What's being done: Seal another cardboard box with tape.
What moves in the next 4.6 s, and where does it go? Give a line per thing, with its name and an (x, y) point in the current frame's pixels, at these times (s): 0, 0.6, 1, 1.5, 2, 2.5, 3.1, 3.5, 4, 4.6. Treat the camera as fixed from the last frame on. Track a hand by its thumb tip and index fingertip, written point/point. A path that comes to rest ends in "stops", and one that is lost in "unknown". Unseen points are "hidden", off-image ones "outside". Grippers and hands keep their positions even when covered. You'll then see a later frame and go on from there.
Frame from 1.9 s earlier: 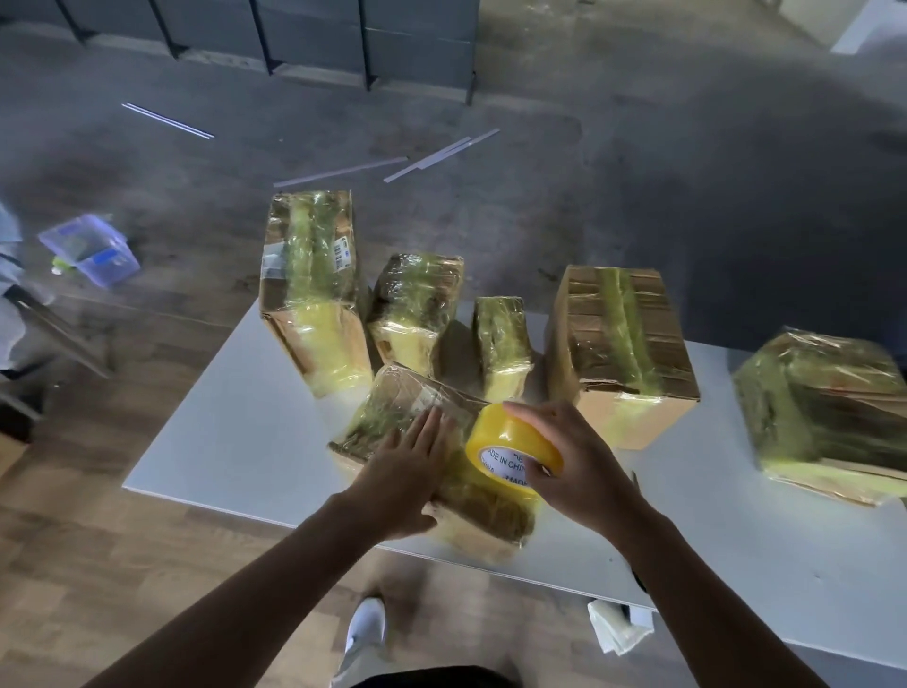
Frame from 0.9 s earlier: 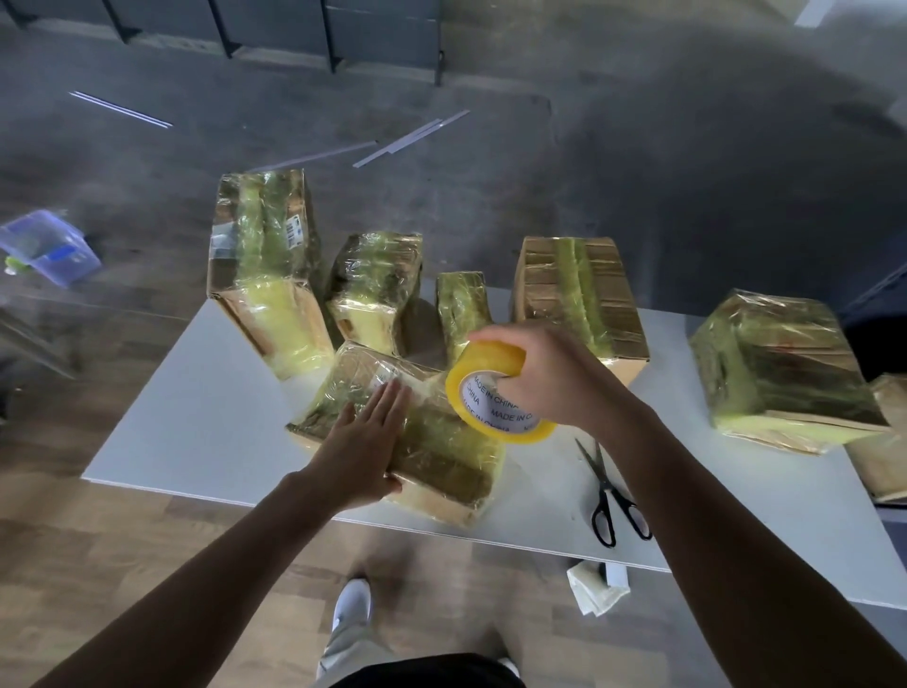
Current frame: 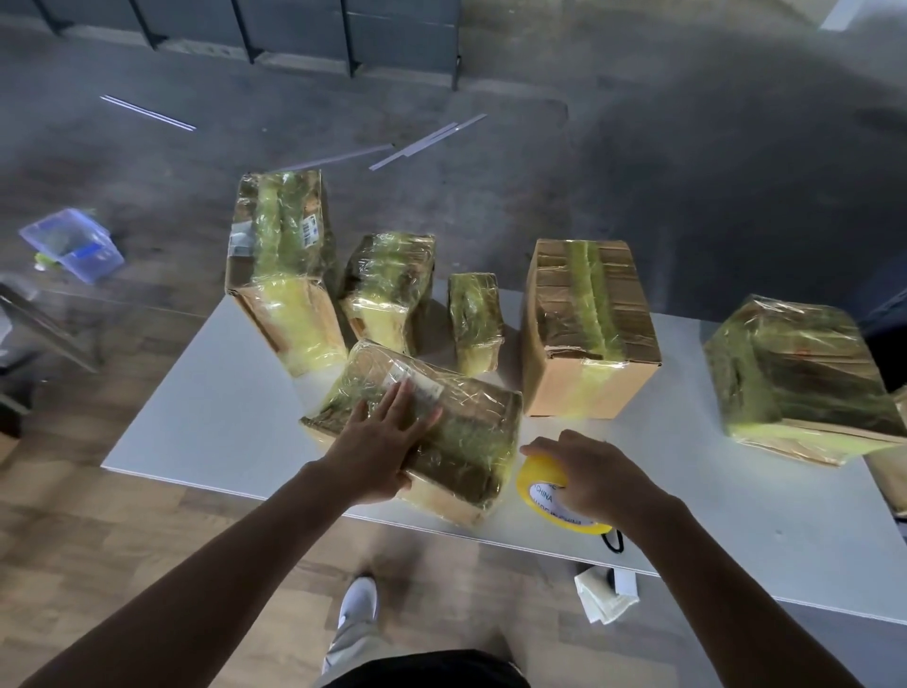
tape-covered cardboard box: (415, 434) (423, 418) (411, 416) (414, 397) (399, 391) (436, 405) (423, 411) (428, 408) (436, 404) (426, 405)
yellow tape roll: (564, 495) (562, 492) (556, 460) (523, 331) (506, 321) (542, 331) (498, 351) (504, 336) (559, 400) (547, 411)
left hand: (411, 480)/(440, 399) (503, 474)/(498, 413) (486, 468)/(518, 413) (452, 405)/(455, 321) (429, 397)/(431, 311) (404, 398)/(400, 324) (405, 459)/(413, 334) (413, 444)/(422, 327) (423, 440)/(454, 349) (460, 419)/(501, 355)
right hand: (547, 479)/(520, 440) (547, 479)/(526, 442) (558, 461)/(545, 414) (524, 356)/(561, 308) (520, 340)/(533, 311) (566, 330)/(575, 269) (511, 350)/(529, 287) (512, 340)/(536, 280) (589, 404)/(562, 341) (573, 415)/(553, 351)

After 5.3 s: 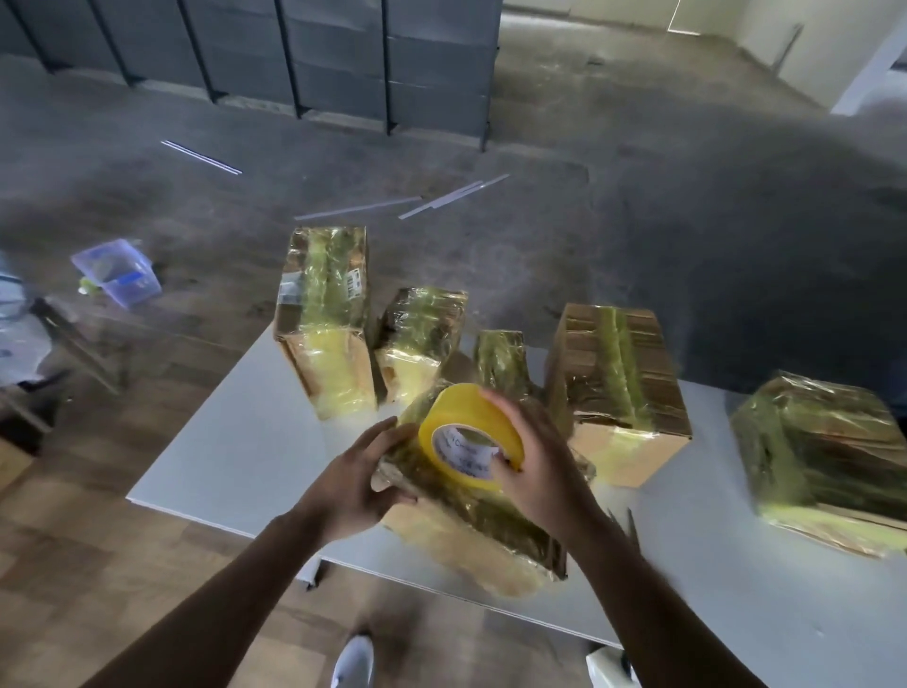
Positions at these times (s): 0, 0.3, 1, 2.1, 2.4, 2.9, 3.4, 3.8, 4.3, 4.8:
tape-covered cardboard box: (475, 504) (452, 493) (462, 491) (460, 490) (459, 491) (463, 485) (464, 484) (467, 485) (459, 482) (407, 533)
yellow tape roll: (471, 437) (488, 478) (536, 463) (606, 526) (599, 535) (601, 537) (606, 542) (619, 583) (586, 570) (562, 549)
left hand: (419, 496)/(418, 422) (391, 503)/(387, 432) (388, 545)/(411, 439) (434, 544)/(455, 441) (410, 579)/(433, 477) (495, 512)/(503, 472) (507, 528)/(564, 486) (495, 529)/(565, 485) (452, 582)/(483, 505) (474, 486)/(470, 446)
right hand: (493, 448)/(483, 383) (506, 494)/(480, 429) (544, 470)/(518, 412) (615, 513)/(578, 457) (606, 524)/(570, 473) (608, 528)/(570, 480) (609, 549)/(611, 497) (620, 574)/(594, 513) (597, 580)/(603, 521) (580, 534)/(578, 514)

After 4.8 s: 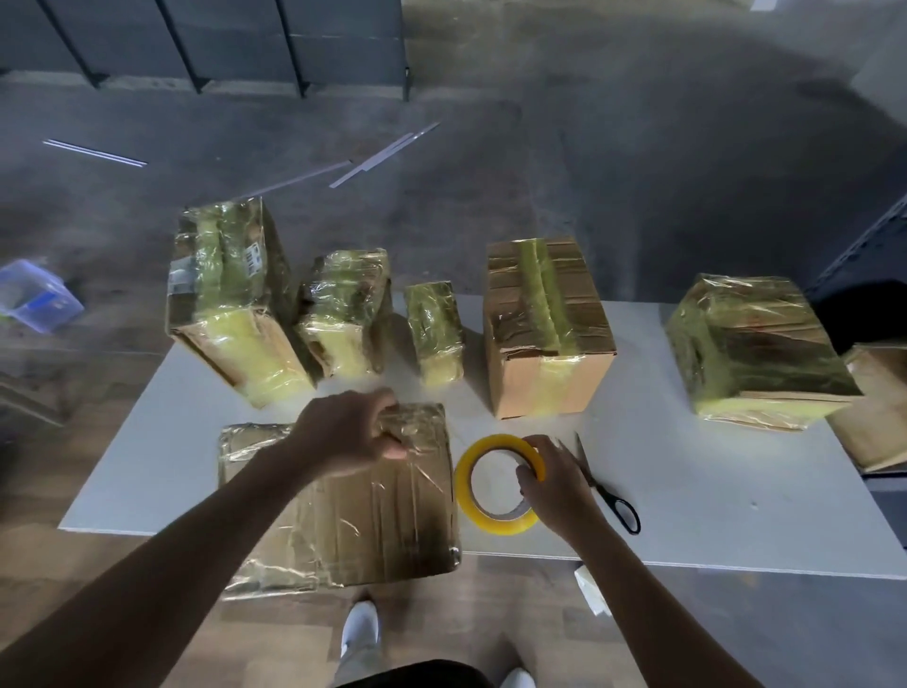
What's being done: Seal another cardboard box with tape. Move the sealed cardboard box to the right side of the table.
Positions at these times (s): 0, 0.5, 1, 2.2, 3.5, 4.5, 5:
tape-covered cardboard box: (342, 501) (333, 469) stops
yellow tape roll: (500, 484) (480, 481) (491, 512) (490, 488) (485, 493) (503, 492) (503, 492)
black-handled scissors: (598, 487) (598, 487) (598, 487) (598, 489) (499, 456) (488, 462) (482, 459)
left hand: (404, 442)/(397, 404) (411, 437)/(403, 401) (409, 430)/(401, 395) (567, 488)/(568, 480) (478, 513)/(479, 504) (475, 518)/(481, 514) (458, 569)/(472, 551)
right hand: (522, 466)/(519, 447) (494, 473)/(496, 454) (505, 488)/(488, 463) (614, 510)/(614, 491) (504, 471)/(529, 473) (503, 465)/(513, 463) (494, 463)/(508, 458)

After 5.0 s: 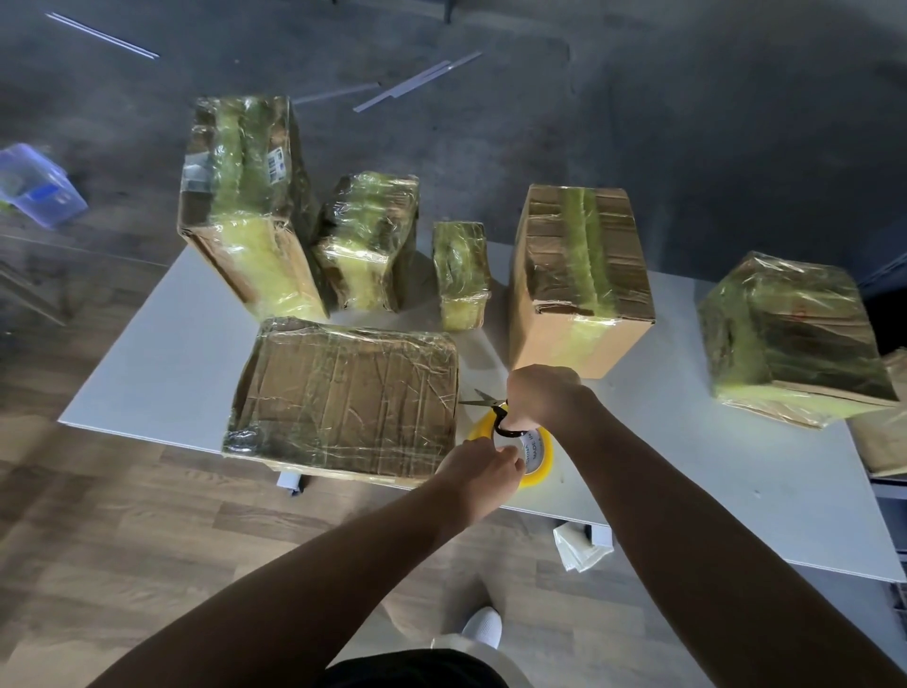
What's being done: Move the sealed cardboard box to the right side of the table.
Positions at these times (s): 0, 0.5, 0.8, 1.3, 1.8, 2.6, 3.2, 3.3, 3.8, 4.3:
tape-covered cardboard box: (346, 400) (346, 400) (346, 400) (346, 400) (346, 400) (347, 403) (347, 400) (349, 404) (357, 405) (374, 379)
yellow tape roll: (512, 447) (515, 453) (517, 450) (525, 457) (532, 454) (530, 445) stops
black-handled scissors: (503, 410) (509, 421) (530, 411) (595, 457) (571, 442) stops
left hand: (458, 514)/(475, 499) (492, 461)/(506, 453) (495, 461)/(504, 453) (487, 506)/(498, 489) (519, 439)/(534, 422) (430, 356)/(425, 334) (383, 344)/(379, 310) (342, 338)/(323, 306) (283, 338)/(278, 328) (320, 294)/(308, 292)
right hand: (510, 416)/(526, 413) (528, 407)/(531, 411) (537, 417)/(553, 412) (600, 462)/(612, 459) (590, 455)/(588, 441) (469, 349)/(444, 375) (433, 363)/(437, 395) (436, 361)/(442, 399) (435, 363)/(468, 319) (386, 385)/(402, 365)

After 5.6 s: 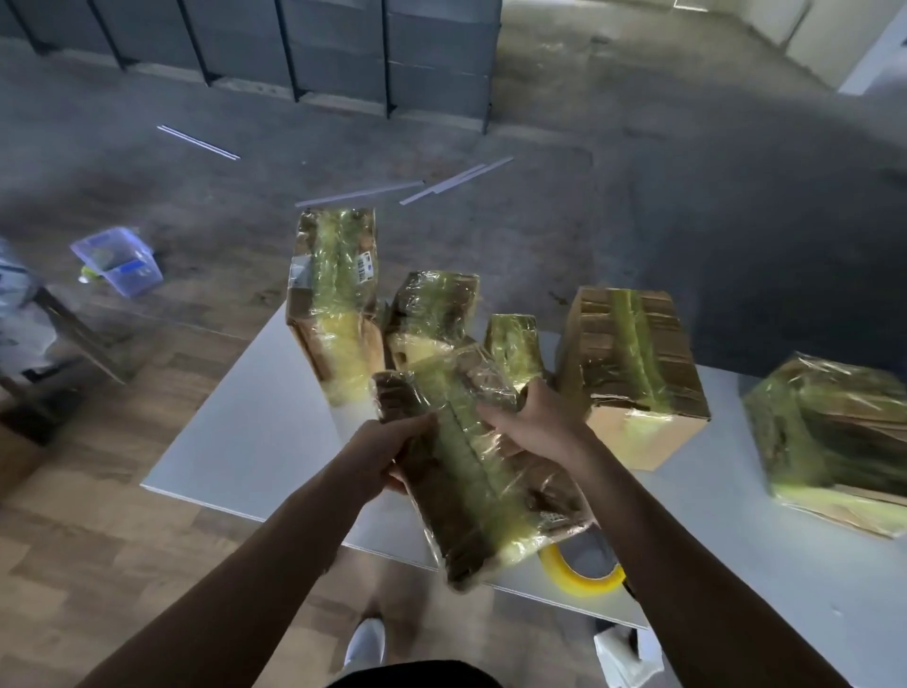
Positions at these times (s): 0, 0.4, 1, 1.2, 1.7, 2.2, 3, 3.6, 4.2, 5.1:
tape-covered cardboard box: (475, 465) (513, 385) (632, 332) (617, 332) (587, 256) (579, 213) (770, 188) (768, 249) outside (792, 285)
left hand: (439, 422)/(428, 434) (488, 372)/(472, 337) (588, 414)/(553, 289) (626, 344)/(556, 280) (533, 271)/(504, 276) (512, 306)/(497, 262) (639, 271)/(624, 206) (657, 275)/(669, 263) (856, 245)/(814, 270) (768, 248)/(707, 106)
right hand: (474, 401)/(520, 394) (545, 361)/(553, 368) (644, 333)/(646, 327) (632, 360)/(637, 322) (620, 282)/(624, 255) (622, 233)/(625, 233) (795, 216)/(784, 209) (820, 251)/(837, 213) (900, 315)/outside (787, 263)/(804, 203)

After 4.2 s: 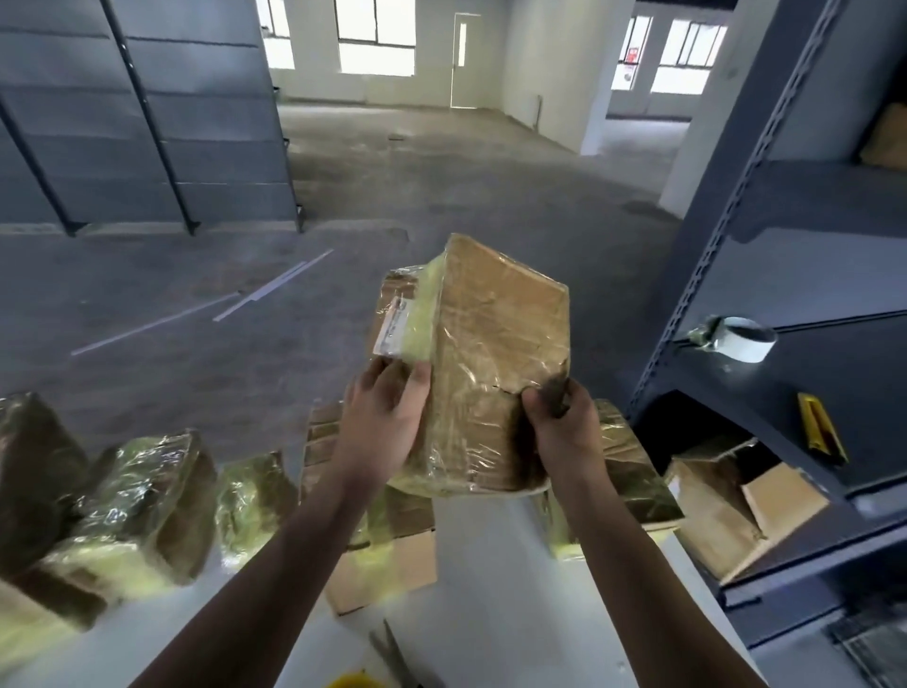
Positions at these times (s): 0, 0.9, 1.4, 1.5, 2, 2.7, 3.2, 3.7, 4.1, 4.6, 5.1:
tape-covered cardboard box: (472, 372) (338, 437) (187, 468) (158, 484) (31, 641) outside outside outside outside outside outside
left hand: (427, 357)/(429, 376) (343, 385)/(229, 264) (127, 439)/(17, 447) (104, 465)/(3, 480) (74, 551)/(49, 534) (110, 665)/(77, 670) (107, 681)/outside (91, 654)/outside (104, 667)/(93, 614) (99, 671)/(123, 631) outside
right hand: (525, 389)/(544, 380) (381, 387)/(379, 326) (277, 386)/(313, 382) (255, 384)/(287, 392) (99, 476)/(131, 474) (171, 645)/(142, 528) (160, 650)/(155, 593) (132, 678)/(161, 613) (155, 637)/(179, 619) (216, 650)/(206, 632) (295, 671)/(318, 675)

